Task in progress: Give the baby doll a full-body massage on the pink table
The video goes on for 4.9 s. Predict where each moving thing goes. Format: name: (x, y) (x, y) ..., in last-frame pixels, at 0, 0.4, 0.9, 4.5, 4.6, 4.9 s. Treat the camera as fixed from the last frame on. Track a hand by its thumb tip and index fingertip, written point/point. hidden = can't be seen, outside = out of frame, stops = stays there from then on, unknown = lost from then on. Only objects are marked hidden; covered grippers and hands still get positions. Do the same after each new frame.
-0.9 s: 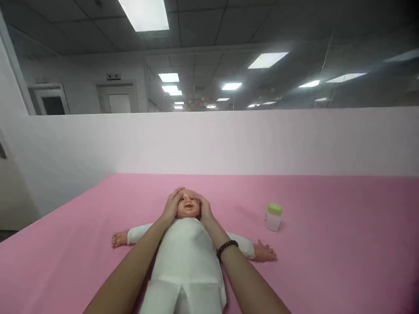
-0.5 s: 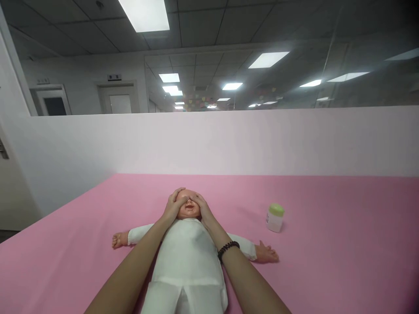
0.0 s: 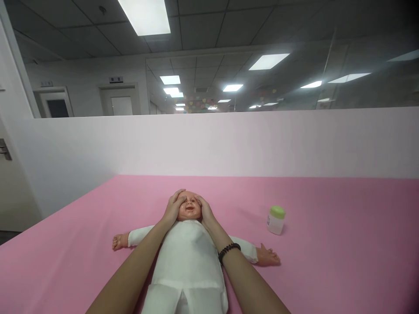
right hand: (194, 195)/(191, 196) (201, 184)/(200, 183) (186, 199)/(187, 203) unknown

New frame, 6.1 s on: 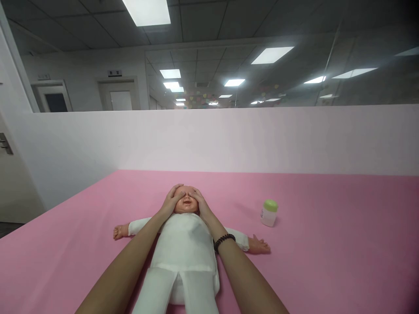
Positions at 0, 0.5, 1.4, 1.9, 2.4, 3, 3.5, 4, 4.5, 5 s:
left hand: (184, 191)/(183, 186) (183, 191)/(183, 186) (183, 191)/(183, 186) (182, 190)/(183, 186) (182, 190)/(183, 186) (181, 190)/(183, 186) (181, 188)/(183, 185) (183, 191)/(183, 186) (178, 188)/(182, 185) (187, 205)/(182, 184)
right hand: (189, 192)/(189, 187) (189, 192)/(189, 187) (188, 192)/(189, 187) (189, 191)/(189, 187) (190, 190)/(189, 188) (189, 190)/(188, 187) (190, 190)/(189, 187) (188, 191)/(189, 187) (192, 189)/(188, 187) (189, 210)/(192, 184)

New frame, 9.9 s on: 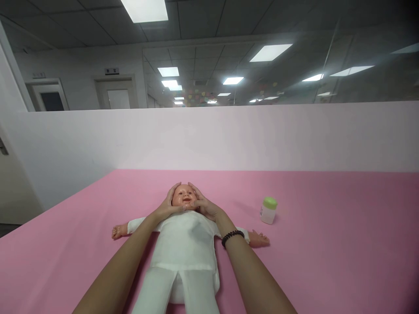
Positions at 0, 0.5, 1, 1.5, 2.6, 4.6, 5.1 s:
left hand: (185, 206)/(181, 183) (186, 205)/(181, 183) (184, 204)/(181, 183) (186, 206)/(181, 183) (183, 205)/(181, 183) (171, 189)/(171, 186) (172, 194)/(173, 197)
right hand: (190, 205)/(190, 183) (189, 207)/(190, 183) (190, 206)/(190, 183) (189, 207)/(190, 183) (190, 206)/(190, 183) (202, 192)/(198, 198) (209, 198)/(208, 201)

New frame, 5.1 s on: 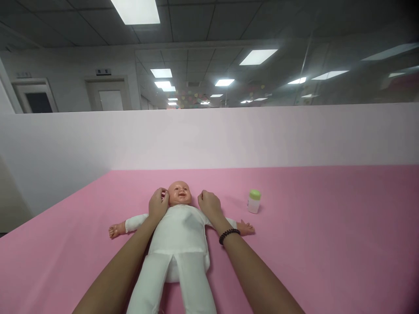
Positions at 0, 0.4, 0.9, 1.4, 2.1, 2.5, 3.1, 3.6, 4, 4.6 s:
small clear bottle with green cap: (254, 201) (250, 198) (247, 195) (212, 201) (207, 204) (206, 204) (207, 202) hidden hidden hidden
left hand: (167, 192)/(168, 194) (165, 179)/(168, 180) (166, 170)/(172, 168) (183, 183)/(185, 184) (190, 188)/(201, 194) (188, 187)/(202, 202) (185, 187)/(200, 199) (185, 186)/(201, 197) (183, 185)/(198, 195) (180, 181)/(195, 188)
right hand: (202, 194)/(201, 197) (244, 192)/(254, 186) (240, 198)/(248, 194) (209, 208)/(210, 197) (205, 186)/(200, 184) (204, 186)/(198, 184) (207, 186)/(199, 182) (201, 193)/(196, 195) (215, 195)/(210, 192) (234, 184)/(235, 178)

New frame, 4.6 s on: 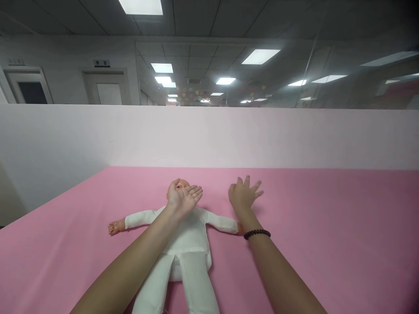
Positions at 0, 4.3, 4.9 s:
left hand: (181, 179)/(196, 186) (196, 194)/(196, 153) (180, 228)/(182, 206)
right hand: (234, 183)/(235, 178) (188, 172)/(195, 144) (178, 225)/(174, 207)

